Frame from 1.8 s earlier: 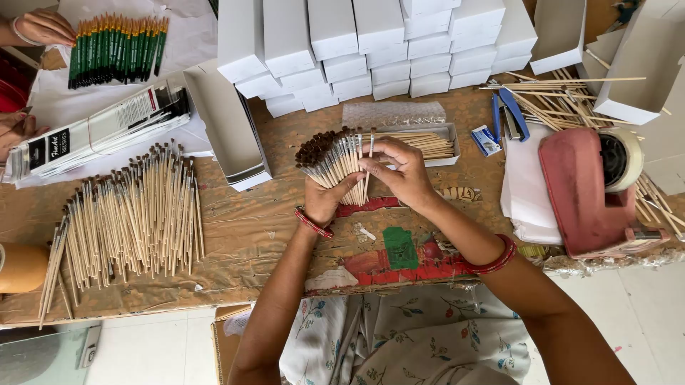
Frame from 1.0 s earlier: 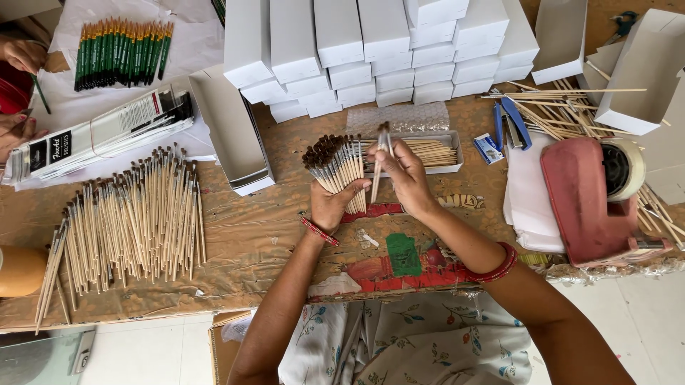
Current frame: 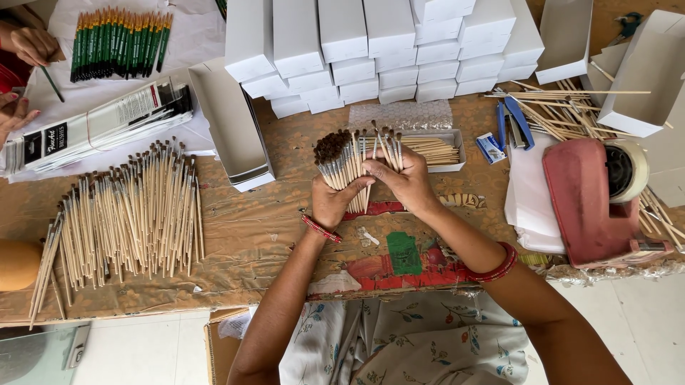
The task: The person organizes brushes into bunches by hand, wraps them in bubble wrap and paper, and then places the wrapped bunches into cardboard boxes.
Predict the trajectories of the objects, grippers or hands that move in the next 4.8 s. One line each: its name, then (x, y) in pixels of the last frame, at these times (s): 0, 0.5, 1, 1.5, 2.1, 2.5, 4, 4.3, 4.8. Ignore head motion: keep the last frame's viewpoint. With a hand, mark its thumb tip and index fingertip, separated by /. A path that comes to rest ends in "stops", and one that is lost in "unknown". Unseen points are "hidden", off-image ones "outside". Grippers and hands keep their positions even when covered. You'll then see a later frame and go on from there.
bunch of wooden paintbrushes: (391, 155) (393, 156) (381, 172) (412, 168) (409, 154) (398, 164) (396, 164) (405, 159) (403, 148)
left hand: (369, 181)/(364, 168) (365, 176)/(362, 167) (354, 170)/(356, 164) (366, 181)/(364, 170) (362, 178)/(361, 161) (367, 182)/(366, 172) (369, 182)/(366, 170) (365, 180)/(361, 164) (356, 174)/(359, 166)
right hand: (371, 165)/(369, 158) (375, 162)/(372, 147) (375, 170)/(375, 158) (381, 179)/(382, 174) (393, 154)/(388, 148) (377, 170)/(371, 161) (376, 171)/(371, 163) (383, 158)/(381, 148) (382, 147)/(380, 140)

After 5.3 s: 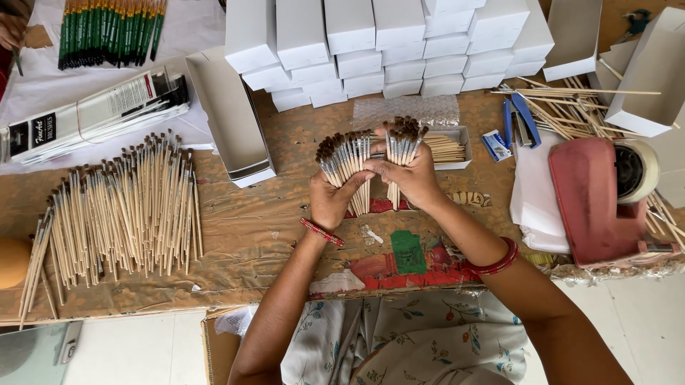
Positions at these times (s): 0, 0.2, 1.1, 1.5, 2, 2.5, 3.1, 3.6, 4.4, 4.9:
bunch of wooden paintbrushes: (346, 165) (343, 165) (343, 167) (342, 167) (343, 166) (340, 169) (344, 171) (307, 150) hidden hidden
bunch of wooden paintbrushes: (401, 153) (397, 149) (401, 156) (403, 156) (405, 156) (401, 156) (398, 160) (387, 170) (385, 134) (340, 198)
left hand: (366, 175)/(364, 165) (366, 174)/(362, 164) (364, 175)/(364, 166) (363, 174)/(359, 161) (359, 172)/(359, 164) (356, 170)/(359, 159) (365, 176)/(360, 163) (319, 157)/(323, 155) (246, 191)/(214, 196) (363, 202)/(360, 182)
right hand: (375, 162)/(377, 134) (382, 153)/(381, 135) (375, 163)/(378, 138) (380, 156)/(380, 142) (382, 157)/(383, 139) (382, 154)/(381, 133) (378, 161)/(377, 145) (364, 171)/(366, 156) (412, 142)/(405, 125) (368, 187)/(355, 182)

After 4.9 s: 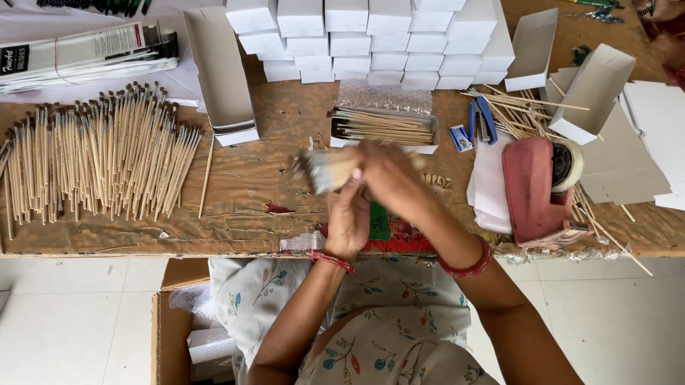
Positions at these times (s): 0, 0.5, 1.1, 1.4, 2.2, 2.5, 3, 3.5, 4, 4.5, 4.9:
bunch of wooden paintbrushes: (334, 170) (235, 190) (276, 179) (297, 192) (368, 169) (359, 174) (358, 173) (349, 181) (396, 191) (406, 200) (399, 201)
cardboard box tray of brushes: (384, 130) (380, 144) (383, 214) (383, 217) (390, 218) stops
bubble wrap sheet: (385, 98) (385, 106) (383, 221) (380, 226) (385, 169) stops
white paper sheet: hidden hidden hidden hidden hidden hidden (495, 158) (379, 229) (378, 221) (400, 229) hidden
left hand: (357, 175)/(354, 158) (270, 202)/(271, 202) (315, 193)/(311, 194) (321, 219)/(319, 216) (353, 201)/(354, 186) (346, 207)/(346, 186) (347, 203)/(346, 180) (348, 211)/(343, 192) (368, 222)/(358, 199) (379, 231)/(371, 199) (367, 231)/(376, 195)
right hand: (361, 163)/(350, 157) (392, 168)/(385, 166) (431, 212)/(430, 177) (418, 238)/(415, 227) outside/(497, 382) (483, 170)/(490, 158) (494, 165)/(496, 160) (375, 229)/(361, 223) (424, 217)/(406, 214) (442, 216)/(431, 216) (402, 223)/(411, 189)

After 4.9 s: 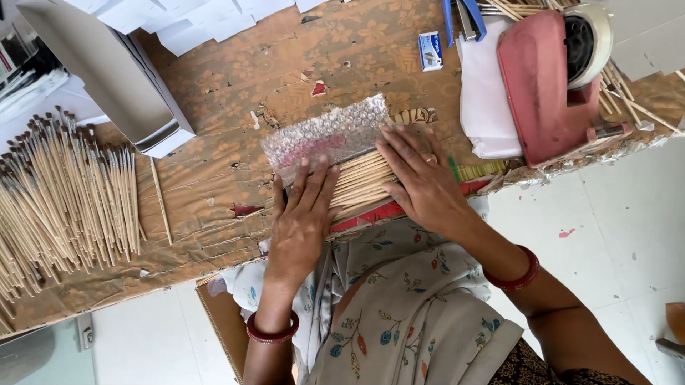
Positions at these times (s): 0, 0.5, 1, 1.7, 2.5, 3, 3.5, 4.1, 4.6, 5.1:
bunch of wooden paintbrushes: (359, 179) (358, 186) (370, 193) stops
white paper sheet: hidden hidden (487, 74) (465, 65) (357, 176) (336, 157) (319, 195) (353, 164) (353, 164) (357, 205)
white paper sheet: hidden hidden hidden hidden (446, 125) (411, 161) (457, 97) (423, 86) (416, 86) (429, 92)
small blue staple box: (430, 51) (430, 51) (430, 51) (430, 51) (430, 51) (430, 51) (430, 51) (442, 39) (443, 57) (447, 96)
left hand: (340, 210)/(336, 169) (333, 203)/(319, 169) (339, 206)/(332, 178) (307, 198)/(309, 178) (346, 199)/(347, 172) (402, 148)/(402, 138) (368, 143)/(369, 136) (443, 130)/(421, 99) (437, 129)/(419, 99) (412, 145)/(408, 136)
right hand: (380, 188)/(380, 144) (413, 171)/(404, 114) (479, 96)/(477, 80) (462, 91)/(464, 83) (413, 144)/(423, 102) (416, 149)/(415, 141) (449, 73)/(453, 63) (432, 47)/(429, 27) (459, 78)/(456, 65) (428, 165)/(444, 154)

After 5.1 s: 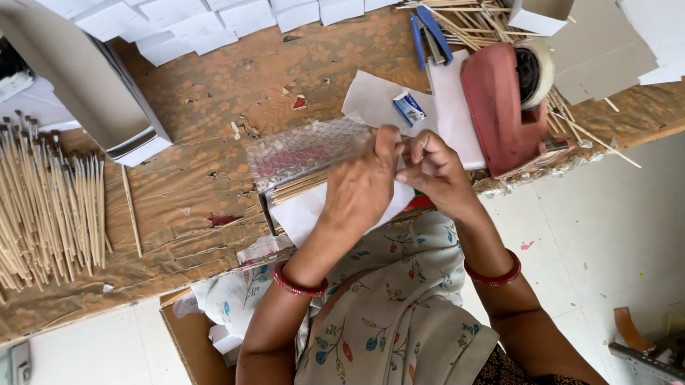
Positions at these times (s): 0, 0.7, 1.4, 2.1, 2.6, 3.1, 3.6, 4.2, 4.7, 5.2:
cardboard box tray of brushes: (316, 199) (316, 199) (316, 199) (316, 199) (316, 199) (341, 186) (340, 190) (324, 189) (334, 171) (332, 183)
bubble wrap sheet: (305, 153) (305, 153) (305, 153) (343, 150) (352, 176) (356, 177) (346, 191) (317, 194) (340, 174) (343, 178)
white paper sheet: (337, 209) (321, 195) (344, 186) (349, 191) hidden hidden hidden hidden hidden hidden
white cardboard box lid: (88, 86) (88, 86) (88, 86) (88, 86) (88, 86) (88, 86) (88, 86) (1, 28) (326, 50) (314, 90)
left hand: (389, 150)/(385, 141) (296, 191)/(293, 169) (345, 204)/(335, 171) (348, 203)/(341, 171) (343, 210)/(341, 174) (327, 232)/(334, 209) (327, 198)/(320, 170) (82, 57)/(93, 71) (329, 200)/(329, 154) (327, 214)/(320, 168)
right hand: (404, 168)/(418, 158) (353, 189)/(341, 173) (402, 160)/(405, 139) (370, 169)/(406, 103) (361, 208)/(365, 179) (387, 206)/(380, 198) (363, 196)/(339, 179) (348, 194)/(331, 186) (347, 180)/(330, 169) (361, 95)/(342, 56)

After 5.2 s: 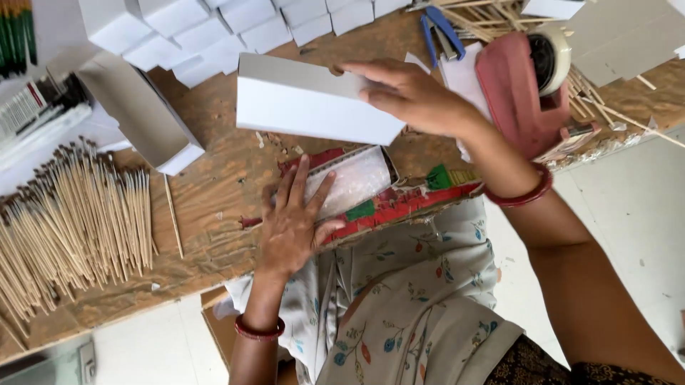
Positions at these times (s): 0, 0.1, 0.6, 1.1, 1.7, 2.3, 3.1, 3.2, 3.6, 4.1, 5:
cardboard box tray of brushes: (342, 186) (324, 212) (331, 201) (342, 188) (336, 193) (339, 178) (387, 201) (383, 169) (409, 159) (444, 176) (462, 161)
white cardboard box lid: (319, 101) (343, 166) (322, 187) (343, 177) (335, 182) (338, 170) (387, 199) (373, 163) (403, 153) (443, 170) (449, 158)
strip of clear tape: hidden hidden hidden hidden hidden hidden hidden (579, 124) (559, 117) (544, 158) (460, 171)
left hand: (340, 216)/(330, 173) (331, 210)/(326, 180) (316, 206)/(315, 189) (292, 230)/(282, 213) (280, 241)/(267, 223) (326, 218)/(272, 181) (413, 220)/(397, 178) (400, 176)/(326, 127) (406, 177)/(384, 156) (459, 204)/(447, 177) (465, 223)/(462, 175)
right hand: (363, 100)/(342, 65) (397, 177)/(349, 139) (359, 203)/(332, 157) (308, 247)/(260, 215) (294, 252)/(262, 217) (283, 230)/(285, 217) (565, 128)/(606, 108) (568, 134)/(593, 108) (555, 130)/(559, 123) (539, 172)/(551, 169) (468, 176)/(467, 190)

